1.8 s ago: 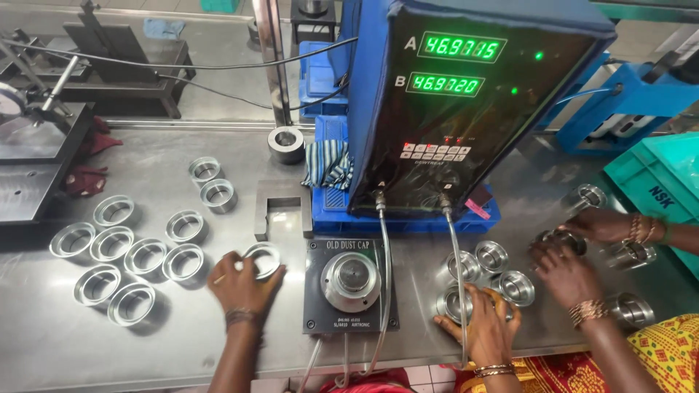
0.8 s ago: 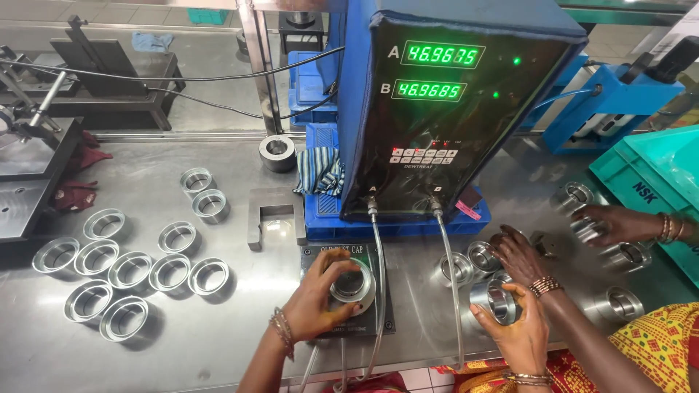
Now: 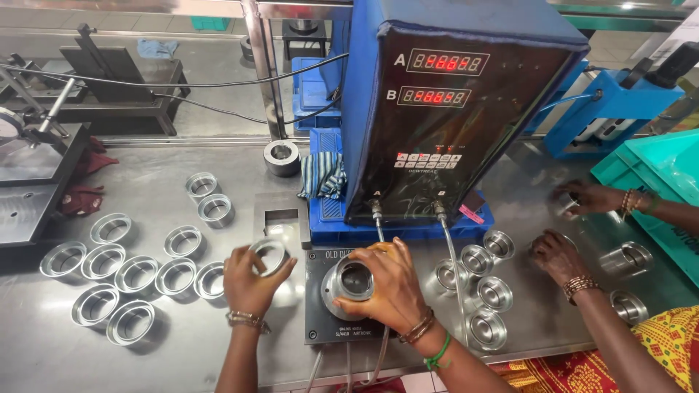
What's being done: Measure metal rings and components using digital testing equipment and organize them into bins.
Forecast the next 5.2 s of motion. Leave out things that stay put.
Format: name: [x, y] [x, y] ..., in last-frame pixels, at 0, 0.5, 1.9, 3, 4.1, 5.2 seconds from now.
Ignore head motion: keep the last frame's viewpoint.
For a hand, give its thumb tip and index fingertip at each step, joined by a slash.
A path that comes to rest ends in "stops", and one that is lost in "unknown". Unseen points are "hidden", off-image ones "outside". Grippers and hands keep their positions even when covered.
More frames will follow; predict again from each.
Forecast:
shiny metal ring: [212, 281] [212, 281] [194, 277] [164, 275] stops
shiny metal ring: [268, 257] [277, 277] [241, 272] [205, 258] stops
shiny metal ring: [354, 279] [349, 286] [349, 286] [351, 285] [293, 257] [258, 272]
shiny metal ring: [486, 329] [486, 329] [453, 318] [477, 320] [357, 273] [357, 273]
shiny metal ring: [494, 293] [494, 293] [494, 293] [494, 293] [494, 293] [463, 302]
left hand: [294, 263]/[263, 273] [297, 294]/[275, 279] [264, 282]/[234, 272] [365, 317]/[356, 265] [311, 272]/[291, 252] [278, 280]/[252, 283]
right hand: [339, 303]/[355, 258] [405, 297]/[419, 269] [437, 331]/[459, 297] [454, 334]/[477, 298] [389, 277]/[403, 243] [441, 311]/[471, 283]

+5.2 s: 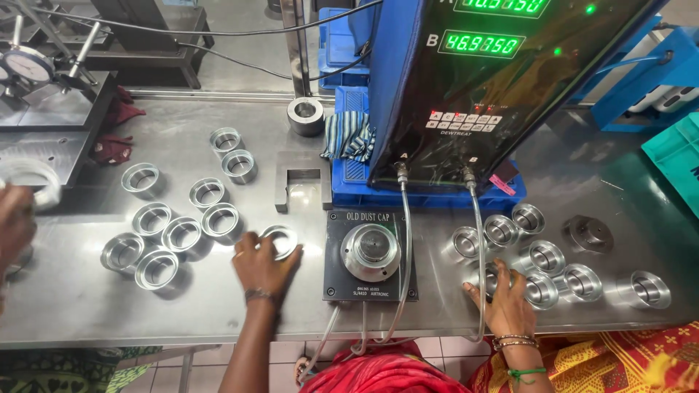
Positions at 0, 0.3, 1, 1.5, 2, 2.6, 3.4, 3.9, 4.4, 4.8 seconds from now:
shiny metal ring: [278, 241] [214, 256] [198, 253] stops
shiny metal ring: [372, 245] [372, 245] [375, 252] [381, 257] [285, 224] [258, 231] stops
shiny metal ring: [488, 279] [489, 281] [499, 281] [521, 277] [361, 236] [360, 241] [373, 238] [371, 228] [381, 230] [383, 236]
shiny metal ring: [467, 241] [467, 241] [467, 241] [467, 241] [467, 241] [467, 241] [469, 252] [473, 257] [478, 264] [481, 267]
left hand: [300, 249]/[276, 251] [242, 264]/[218, 269] [379, 288]/[365, 227] [398, 285]/[383, 232] [313, 231]/[283, 210] [383, 302]/[363, 244] [398, 255]/[374, 213] [393, 246]/[373, 206] stops
right hand: [466, 287]/[500, 260] [466, 288]/[500, 261] [472, 290]/[504, 262] [499, 277]/[529, 253] [344, 258]/[362, 206] [474, 239]/[483, 227] [461, 272]/[479, 260] [460, 273]/[478, 268] [458, 278]/[476, 272] [459, 280]/[481, 259]

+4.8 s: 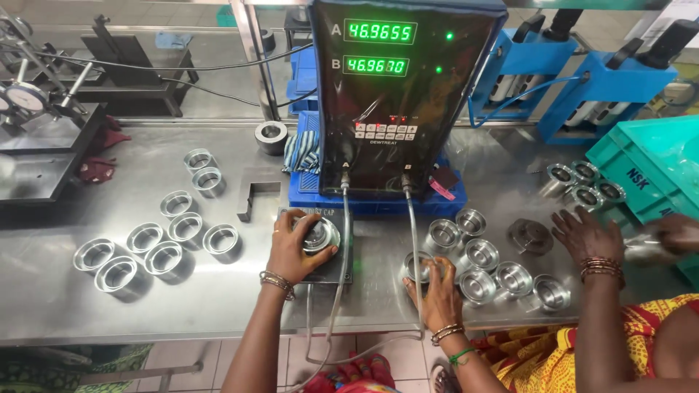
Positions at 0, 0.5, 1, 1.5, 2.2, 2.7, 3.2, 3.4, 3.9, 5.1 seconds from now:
shiny metal ring: [221, 239] [221, 239] [221, 239] [221, 239] [221, 239] [179, 249] [98, 235] stops
shiny metal ring: [318, 234] [302, 235] [243, 192] [249, 232] [262, 199] [208, 223] [192, 228] stops
shiny metal ring: [418, 266] [416, 268] [345, 228] [298, 226] [305, 227] [307, 225] [310, 236] [309, 232] [309, 232] [324, 235]
left hand: [333, 249]/[318, 215] [329, 260]/[308, 213] [295, 217]/[267, 194] [277, 251]/[263, 241] [274, 222]/[277, 213] [258, 237]/[250, 228] [305, 222]/[301, 222] [302, 221]/[300, 218] [299, 216]/[299, 216] [305, 212]/[305, 225]
right hand: [405, 281]/[426, 262] [402, 274]/[423, 250] [330, 247]/[350, 206] [289, 253]/[304, 206] [290, 242]/[294, 209] [292, 240]/[298, 208] [291, 248]/[294, 213] [292, 249]/[295, 211] [291, 244]/[295, 207] [329, 216]/[329, 227]

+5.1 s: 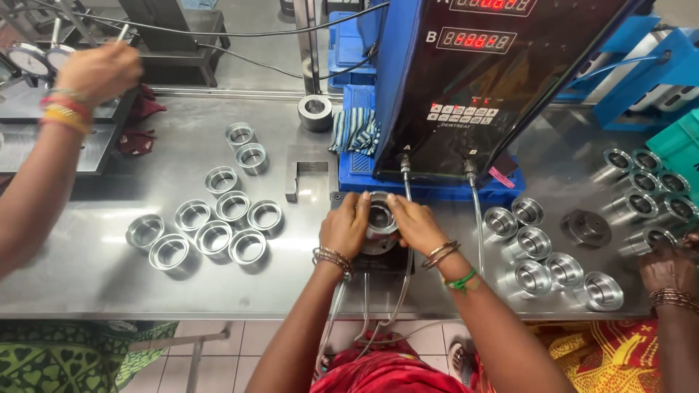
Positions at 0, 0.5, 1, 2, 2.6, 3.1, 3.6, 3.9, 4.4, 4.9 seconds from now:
shiny metal ring: [264, 215] [264, 215] [252, 212] [242, 186] stops
shiny metal ring: [379, 215] [373, 225] [373, 225] [367, 222] [290, 231] [286, 206] [308, 200] [265, 218] [244, 215] [244, 215]
shiny metal ring: [533, 276] [533, 276] [523, 277] [506, 249] [363, 223] [365, 215] [365, 215] [365, 215] [371, 216] [367, 220]
shiny metal ring: [500, 222] [500, 222] [500, 222] [500, 222] [500, 222] [467, 212] [475, 250] [479, 249] [475, 251] [487, 227]
left hand: [366, 193]/[361, 206] [315, 209]/[303, 204] [264, 223]/[246, 219] [384, 247]/[367, 206] [312, 239]/[288, 228] [297, 228]/[278, 203] [325, 212]/[305, 205] [283, 233]/[259, 228] [388, 230]/[362, 199] [386, 242]/[368, 199]
right hand: [390, 196]/[385, 207] [429, 212]/[431, 209] [495, 289]/[514, 283] [478, 257]/[512, 235] [347, 247]/[364, 198] [459, 213]/[468, 200] [455, 266]/[477, 259] [451, 263]/[481, 236] [450, 264]/[476, 235] [463, 243]/[484, 210]

